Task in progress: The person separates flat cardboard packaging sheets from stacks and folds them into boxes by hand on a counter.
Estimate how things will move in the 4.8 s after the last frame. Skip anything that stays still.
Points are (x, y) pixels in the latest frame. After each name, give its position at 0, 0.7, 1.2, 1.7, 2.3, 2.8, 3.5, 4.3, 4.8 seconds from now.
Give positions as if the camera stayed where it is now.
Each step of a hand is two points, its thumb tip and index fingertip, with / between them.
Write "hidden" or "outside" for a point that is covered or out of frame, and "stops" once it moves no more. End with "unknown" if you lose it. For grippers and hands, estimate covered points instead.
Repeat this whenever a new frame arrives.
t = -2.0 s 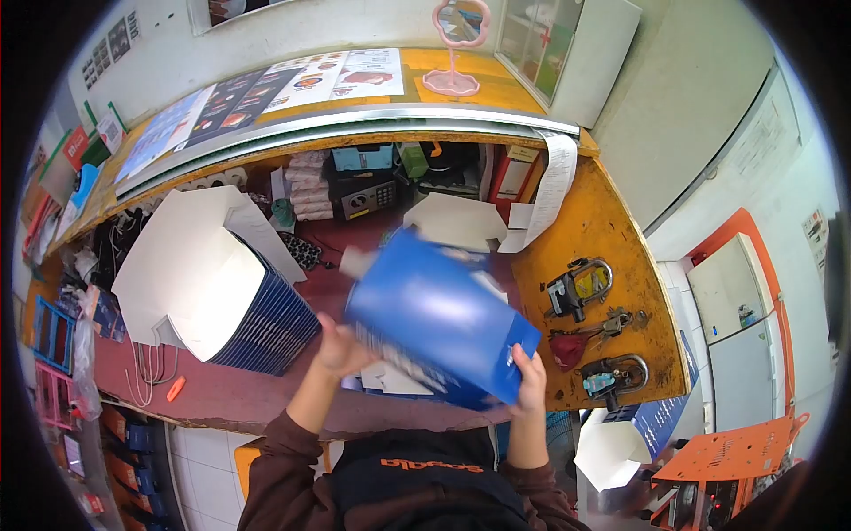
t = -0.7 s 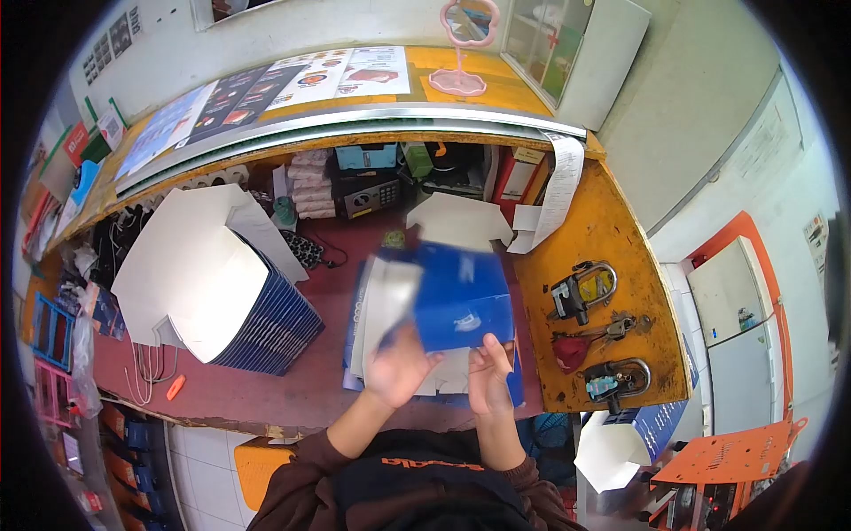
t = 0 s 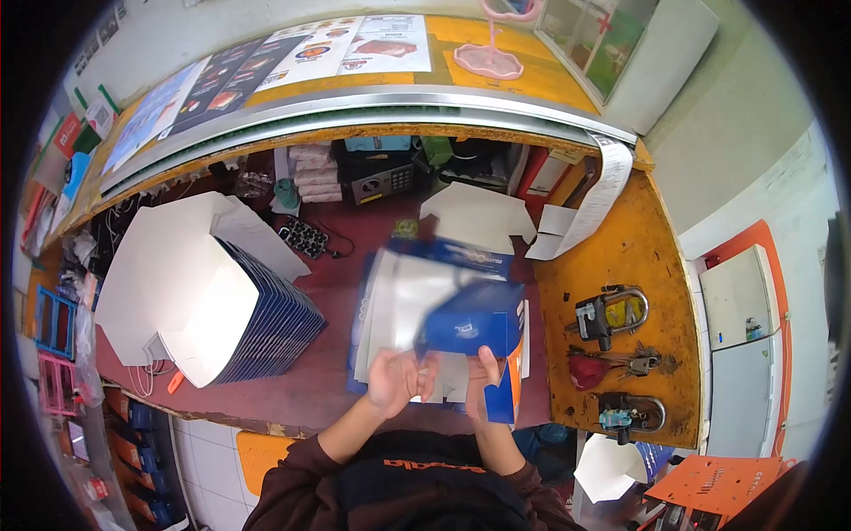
blue and orange cardboard box: (472, 332) (464, 344) (427, 328) (429, 346) (417, 365) (415, 362) (442, 351) hidden hidden
blue and orange cardboard box: (476, 226) (476, 226) (468, 217) (447, 219) (433, 340) (441, 329) (444, 326) (437, 318) (368, 354)
stack of flat cardboard sheets: (415, 316) (415, 316) (415, 316) (415, 316) (415, 316) (415, 316) (415, 316) (415, 316) (448, 352)
left hand: (416, 348)/(436, 360) (429, 383)/(415, 390) (382, 371)/(383, 362) (391, 390)/(411, 382) (407, 390)/(406, 389) (409, 388)/(415, 383) (410, 386)/(414, 383) (421, 376)/(416, 356) (353, 416)/(347, 415)
right hand: (483, 348)/(493, 327) (452, 339)/(460, 319) (455, 226)/(457, 230) (424, 253)/(433, 247) (429, 400)/(434, 396) (428, 383)/(427, 379) (428, 377)/(430, 373) (481, 301)/(491, 296) (455, 323)/(455, 314)

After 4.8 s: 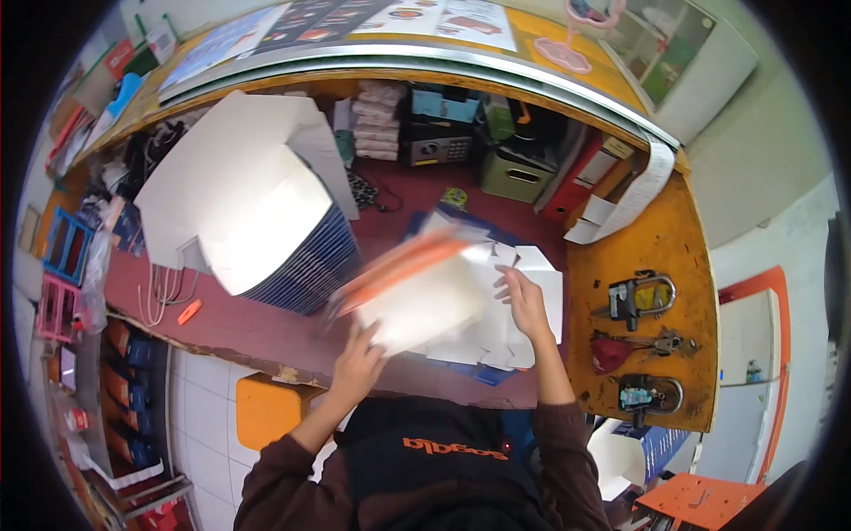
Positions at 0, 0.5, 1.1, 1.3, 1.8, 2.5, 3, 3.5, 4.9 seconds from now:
blue and orange cardboard box: (415, 295) (326, 334) (315, 355) (315, 350) (315, 350) (315, 350) (315, 350) (323, 347) hidden
blue and orange cardboard box: hidden hidden hidden hidden hidden hidden hidden (494, 278) (445, 383)
stack of flat cardboard sheets: (489, 308) (462, 304) (455, 309) (466, 305) (480, 296) (483, 297) (487, 291) (475, 299) (491, 446)
left hand: (385, 359)/(379, 356) (340, 389)/(306, 375) (337, 399)/(307, 399) (390, 419)/(379, 411) (479, 358)/(483, 324) (423, 351)/(397, 322) (437, 336)/(400, 335) (349, 388)/(348, 381) (472, 415)/(453, 391)
right hand: (504, 278)/(502, 272) (489, 329)/(509, 301) (350, 382)/(338, 383) (397, 356)/(392, 343) (524, 364)/(546, 354) (540, 315)/(555, 303) (543, 314)/(559, 304) (543, 302)/(563, 288) (556, 378)/(565, 373)

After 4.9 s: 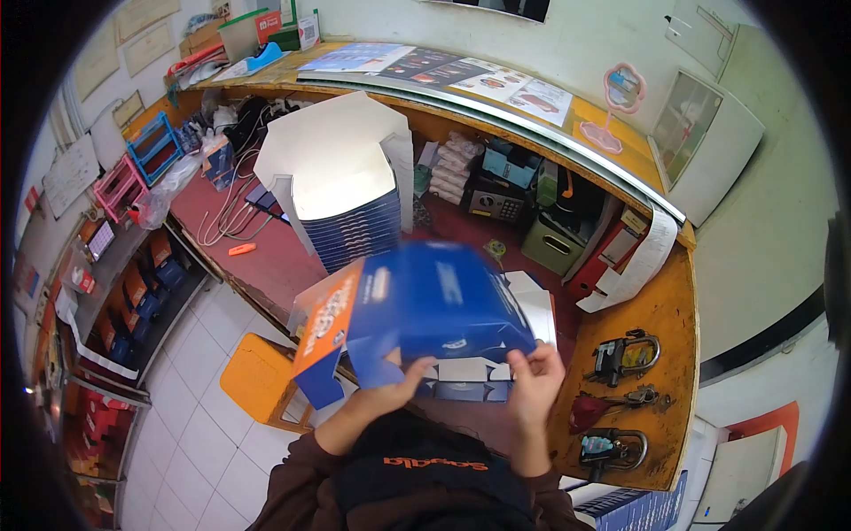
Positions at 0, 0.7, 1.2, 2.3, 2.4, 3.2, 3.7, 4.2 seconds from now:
blue and orange cardboard box: hidden (339, 309) (339, 309) (339, 309) (339, 309) (339, 309) (339, 309) (310, 320)
blue and orange cardboard box: (419, 319) (484, 321) (380, 387) (211, 395) (241, 362) (406, 320) (449, 339) (353, 309)
left hand: (430, 362)/(423, 335) (416, 356)/(413, 325) (314, 365)/(339, 329) (243, 424)/(232, 395) (271, 404)/(251, 376) (363, 346)/(373, 336) (408, 367)/(389, 342) (320, 367)/(324, 359)
right hand: (511, 355)/(520, 354) (466, 396)/(504, 363) (394, 394)/(397, 367) (336, 387)/(294, 357) (369, 325)/(357, 303) (417, 341)/(437, 310) (402, 374)/(411, 345) (357, 381)/(364, 377)

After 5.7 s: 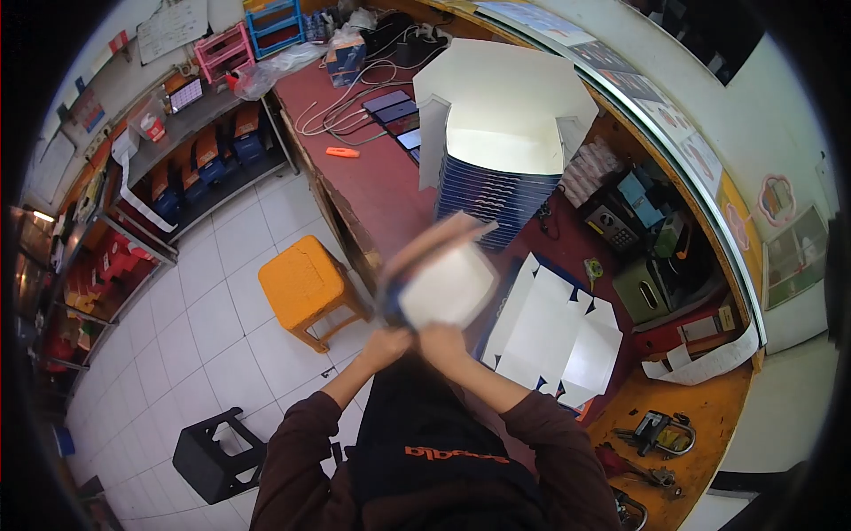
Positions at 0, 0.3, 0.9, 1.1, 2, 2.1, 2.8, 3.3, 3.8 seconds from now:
blue and orange cardboard box: (441, 281) (447, 277) (456, 275) (460, 273) (475, 275) stops
blue and orange cardboard box: (556, 335) (556, 335) (556, 335) (556, 335) (560, 333) (561, 331) (549, 265) (550, 331) (634, 377)
left hand: (405, 344)/(409, 339) (404, 340)/(408, 334) (428, 335)/(420, 296) (428, 327)/(418, 296) (523, 382)/(541, 352) (524, 384)/(540, 357) (560, 347)/(565, 329) (579, 372)/(594, 334) (595, 370)/(601, 358)
right hand: (425, 336)/(431, 334) (414, 316)/(418, 315) (482, 256)/(496, 252) (482, 254)/(487, 260) (578, 360)/(568, 354) (577, 370)/(566, 366) (616, 388)/(609, 377) (624, 415)/(636, 387) (562, 412)/(585, 394)

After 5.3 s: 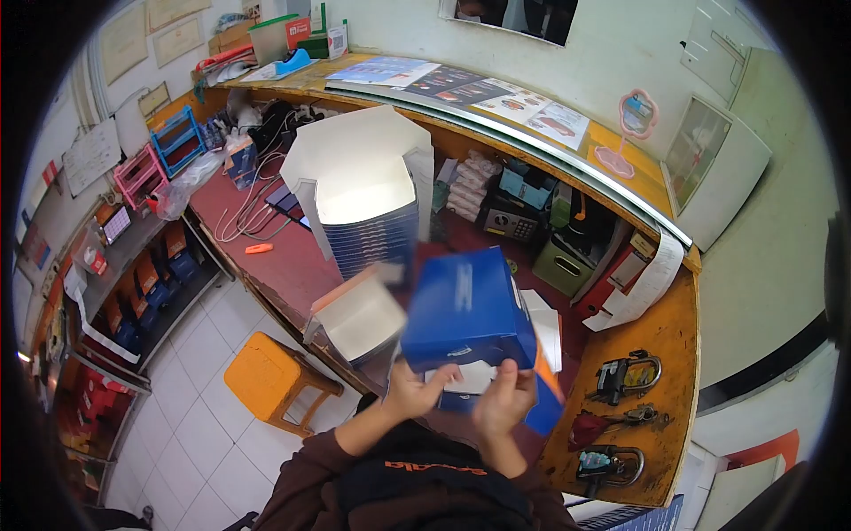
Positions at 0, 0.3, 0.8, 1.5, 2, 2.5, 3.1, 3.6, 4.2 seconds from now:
blue and orange cardboard box: (472, 325) (458, 317) (454, 350) (348, 303) (363, 313) (370, 317) stops
left hand: (449, 366)/(449, 350) (402, 342)/(426, 332) (429, 383)/(419, 386) (333, 373)/(333, 362) (347, 375)/(350, 370) (357, 385)/(358, 378) (361, 374)/(346, 354) (372, 371)/(351, 358) (468, 400)/(470, 374)
right hand: (504, 356)/(510, 352) (490, 344)/(500, 329) (457, 354)/(468, 338) (340, 371)/(348, 367) (360, 366)/(366, 362) (353, 359)/(360, 360) (371, 313)/(383, 314) (395, 291)/(405, 294) (500, 331)/(485, 323)

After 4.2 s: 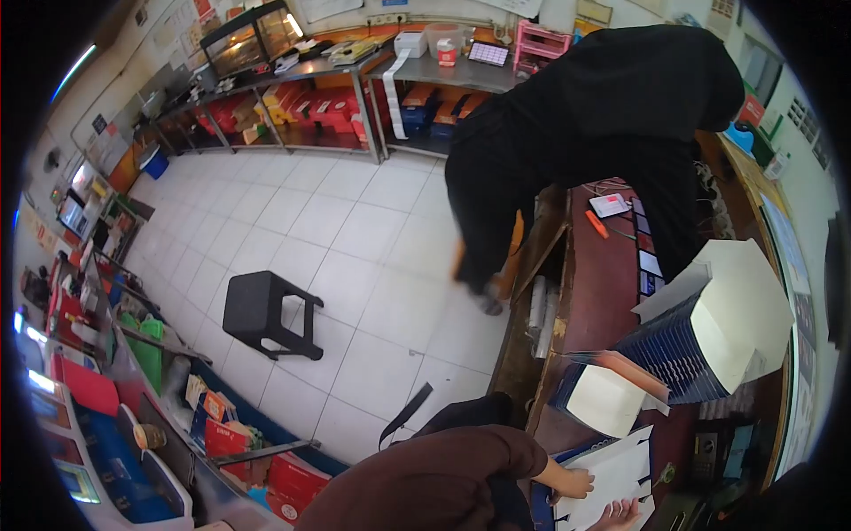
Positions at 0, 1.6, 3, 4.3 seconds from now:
blue and orange cardboard box: (609, 485) (658, 411) (632, 441) (661, 476)
left hand: (548, 503)/(573, 494) (603, 426)/(653, 436) (586, 431)/(617, 442) (636, 436)/(643, 452)
right hand: (633, 516)/(635, 497) outside/(646, 512) (651, 522)/(657, 499) (655, 504)/(671, 504)

